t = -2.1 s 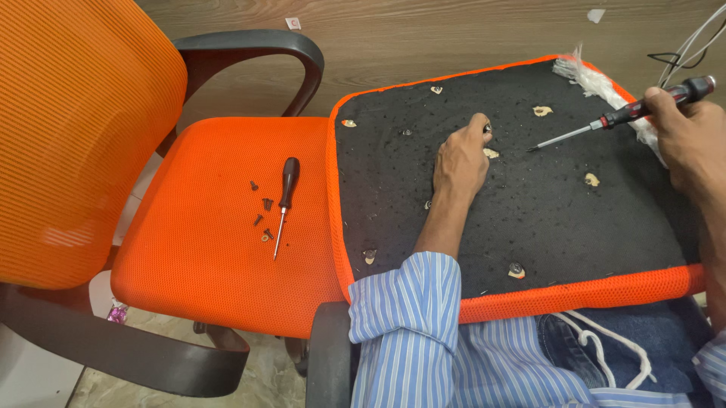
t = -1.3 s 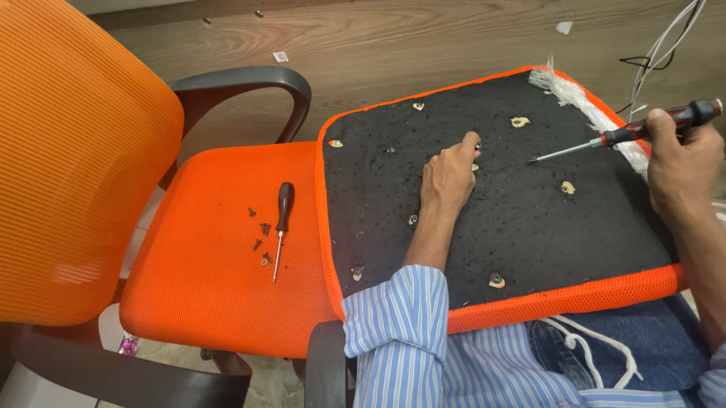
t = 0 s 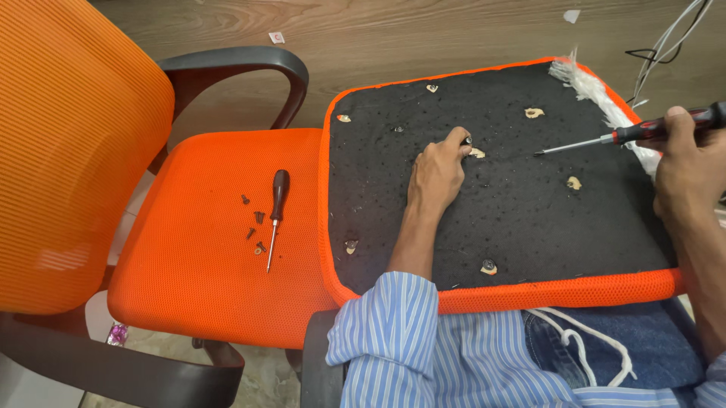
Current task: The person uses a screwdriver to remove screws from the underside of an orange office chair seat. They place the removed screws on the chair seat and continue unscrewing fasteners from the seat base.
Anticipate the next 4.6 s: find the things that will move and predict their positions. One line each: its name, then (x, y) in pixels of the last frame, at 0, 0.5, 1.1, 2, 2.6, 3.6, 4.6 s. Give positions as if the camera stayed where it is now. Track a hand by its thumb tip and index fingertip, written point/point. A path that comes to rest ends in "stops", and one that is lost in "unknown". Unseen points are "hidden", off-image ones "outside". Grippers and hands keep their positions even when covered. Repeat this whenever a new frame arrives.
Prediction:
large red and black screwdriver: (640, 133) (644, 141) (648, 148) (653, 154) (670, 154) (670, 157) (658, 102)
small dark screw: (467, 141) (472, 142) (467, 149) (575, 180) (574, 184) (576, 182) (586, 172)
left hand: (467, 143)/(465, 144) (473, 147)/(468, 145) (468, 154)/(460, 151) (576, 186)/(572, 178) (576, 190)/(572, 181) (585, 188)/(580, 179) (598, 176)/(587, 171)
right hand: (677, 121)/(667, 127) (690, 123)/(675, 132) (700, 132)/(687, 145) (720, 143)/(683, 155) outside/(689, 156) outside/(687, 160) (667, 96)/(685, 48)

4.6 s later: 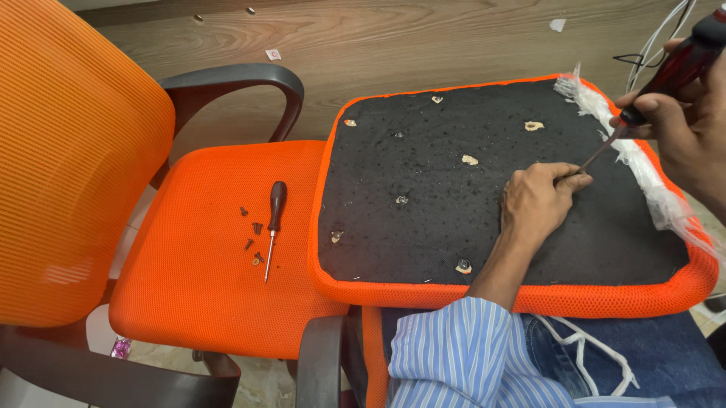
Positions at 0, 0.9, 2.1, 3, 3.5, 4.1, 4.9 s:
large red and black screwdriver: (644, 104) (641, 109) (629, 123) (631, 117) (638, 118) (623, 118) (620, 121)
orange seat cushion with black underside: (499, 194) (499, 195) (489, 215) stops
small dark screw: (579, 173) (575, 176) (568, 200) stops
left hand: (590, 178)/(579, 173) (585, 180)/(580, 172) (572, 210)/(570, 205) (574, 205)/(569, 203) (576, 207)/(571, 204) (576, 206)/(565, 203) (577, 206)/(572, 204)
right hand: (653, 98)/(668, 51) (651, 104)/(666, 61) (598, 150)/(614, 130) (631, 131)/(711, 34) (606, 138)/(699, 37) (648, 101)/(670, 28) (642, 103)/(663, 37)

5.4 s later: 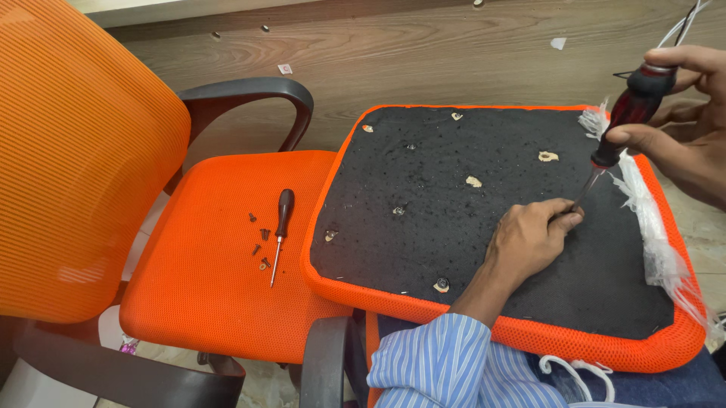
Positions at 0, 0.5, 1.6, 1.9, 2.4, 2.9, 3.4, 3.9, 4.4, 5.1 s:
large red and black screwdriver: (617, 137) (621, 137) (626, 139) (626, 138) (630, 138) (640, 140) (630, 140) stops
left hand: (578, 217)/(578, 215) (580, 221)/(576, 218) (571, 221)/(573, 216) (583, 224)/(573, 218) (583, 221)/(575, 218) (582, 219)/(565, 206) (577, 215)/(569, 212) (577, 218)/(572, 219) stops
right hand: (617, 125)/(656, 52) (643, 124)/(662, 56) (662, 107)/(676, 54) (678, 103)/(667, 69) (687, 107)/(684, 59) (656, 123)/(688, 70) (667, 116)/(680, 63) (689, 96)/(679, 44) (659, 121)/(690, 77) (640, 128)/(680, 56)

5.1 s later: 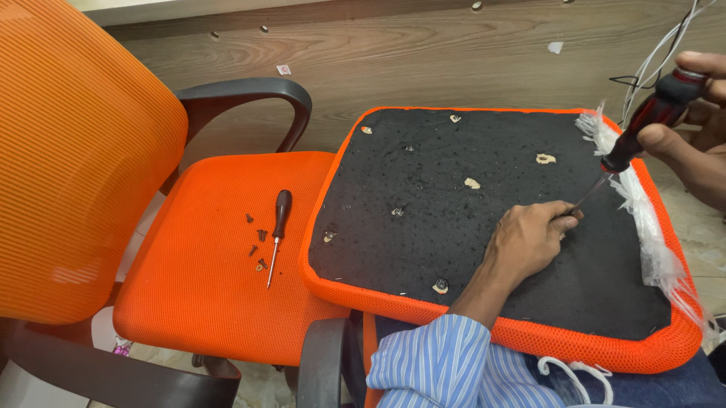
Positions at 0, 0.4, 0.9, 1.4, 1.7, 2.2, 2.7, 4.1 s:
right hand: (641, 130)/(680, 58) (647, 127)/(677, 54) (653, 124)/(670, 53) (637, 134)/(684, 56) (630, 145)/(660, 67) (632, 151)/(663, 63) (610, 159)/(676, 61) (618, 152)/(676, 52)

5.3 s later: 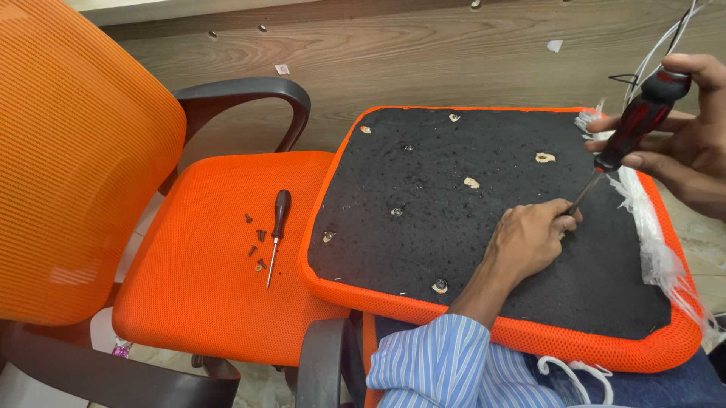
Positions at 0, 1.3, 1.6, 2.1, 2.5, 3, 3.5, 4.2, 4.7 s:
left hand: (568, 220)/(574, 222) (589, 219)/(575, 198) (581, 217)/(574, 206) (576, 209)/(585, 212) (590, 222)/(581, 211) (581, 216)/(583, 208) (574, 209)/(582, 204) (580, 218)/(577, 204) (576, 211)/(582, 204)
right hand: (626, 151)/(647, 72) (612, 148)/(671, 59) (644, 128)/(657, 68) (644, 132)/(658, 71) (615, 140)/(653, 74) (637, 129)/(656, 74) (672, 112)/(666, 65) (697, 104)/(691, 62) (684, 111)/(685, 71)

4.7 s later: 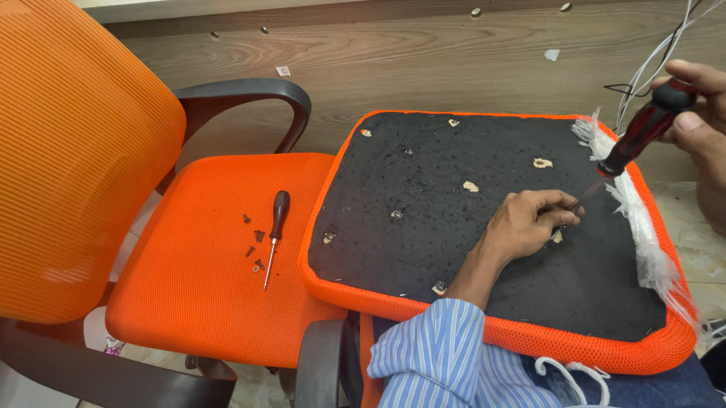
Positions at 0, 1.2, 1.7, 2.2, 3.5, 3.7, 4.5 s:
left hand: (573, 216)/(578, 209) (572, 223)/(578, 210) (579, 230)/(570, 210) (568, 225)/(577, 205) (584, 238)/(582, 224) (573, 232)/(583, 223) (571, 228)/(577, 213)
right hand: (680, 120)/(681, 81) (614, 143)/(667, 73) (619, 142)/(683, 71) (639, 143)/(665, 79) (644, 150)/(689, 84) (666, 135)/(684, 75) (649, 149)/(668, 83)

